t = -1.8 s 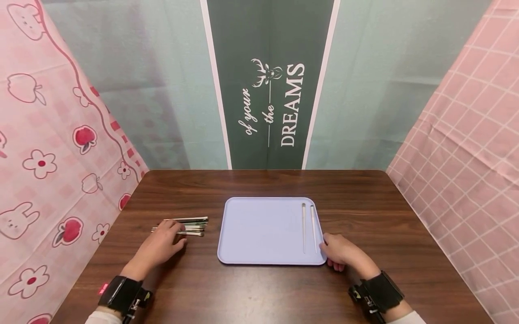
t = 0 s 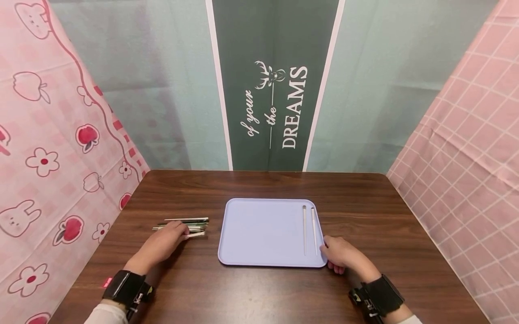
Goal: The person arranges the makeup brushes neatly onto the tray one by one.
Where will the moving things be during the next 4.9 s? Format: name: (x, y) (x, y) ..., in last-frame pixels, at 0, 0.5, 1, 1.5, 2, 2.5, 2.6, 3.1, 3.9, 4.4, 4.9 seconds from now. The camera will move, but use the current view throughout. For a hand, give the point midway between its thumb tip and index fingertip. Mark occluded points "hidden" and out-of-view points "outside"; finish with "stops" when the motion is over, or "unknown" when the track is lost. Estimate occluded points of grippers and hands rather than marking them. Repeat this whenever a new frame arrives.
white makeup brush: (184, 237) (195, 233) (201, 238) (210, 238) (221, 238) (240, 234) (244, 234) (257, 232) (275, 232) (285, 231) (290, 231)
left hand: (189, 239) (198, 235) (209, 232) (215, 231) (226, 232) (244, 229) (248, 228) (261, 225) (281, 225) (291, 226) (296, 225)

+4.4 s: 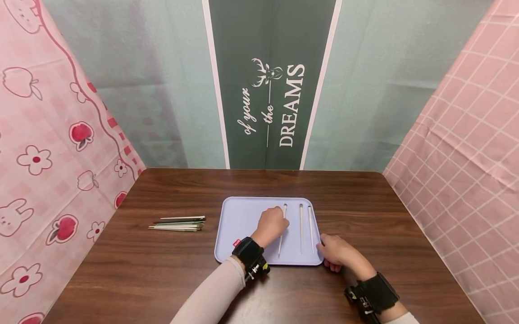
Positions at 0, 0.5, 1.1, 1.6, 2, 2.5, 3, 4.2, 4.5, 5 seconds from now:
left hand: (288, 225) (292, 223) (296, 223) (297, 222) (297, 222) (297, 220) (298, 221) (286, 218) (276, 219) (253, 222)

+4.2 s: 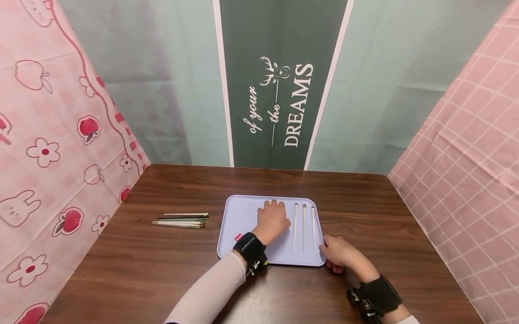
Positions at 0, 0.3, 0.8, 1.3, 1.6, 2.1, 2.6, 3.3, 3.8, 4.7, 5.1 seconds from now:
left hand: (289, 218) (279, 218) (257, 221) (236, 220) (218, 223) (194, 227) (189, 231) (187, 232) (187, 231) (187, 229) (188, 226)

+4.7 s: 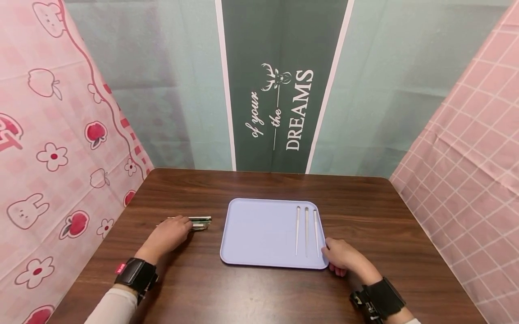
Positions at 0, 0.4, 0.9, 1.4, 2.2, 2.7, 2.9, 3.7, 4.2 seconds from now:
dark green makeup brush: (185, 225) (188, 224) (198, 224) (210, 224) (232, 227) (249, 227) (255, 227) (279, 228) (285, 228)
left hand: (190, 232) (191, 228) (208, 225) (220, 224) (242, 221) (256, 219) (262, 219) (284, 219) (291, 221)

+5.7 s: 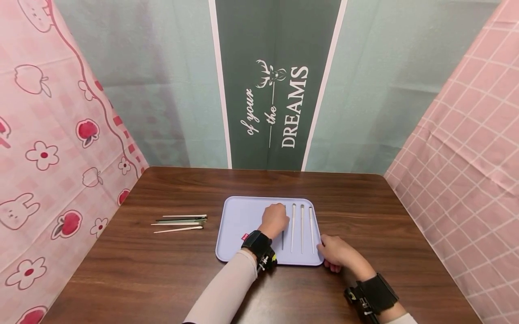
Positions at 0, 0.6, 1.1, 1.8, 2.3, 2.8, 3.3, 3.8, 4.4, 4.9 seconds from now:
left hand: (290, 221) (290, 221) (289, 221) (284, 223) (274, 223) (246, 224) (218, 227) (197, 234) (191, 237) (186, 235)

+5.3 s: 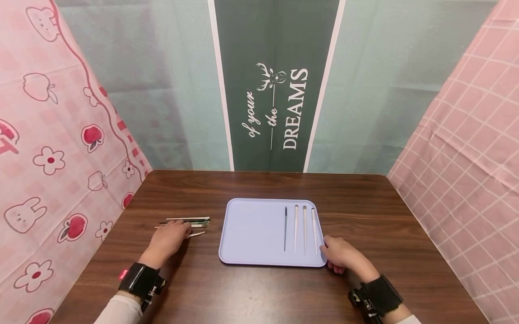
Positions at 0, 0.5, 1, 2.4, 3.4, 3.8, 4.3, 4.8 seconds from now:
white makeup brush: (183, 237) (190, 231) (202, 231) (239, 230) (264, 228) (270, 228) (275, 228) (276, 228)
left hand: (189, 239) (194, 231) (205, 232) (245, 225) (269, 225) (276, 226) (281, 226) (282, 226)

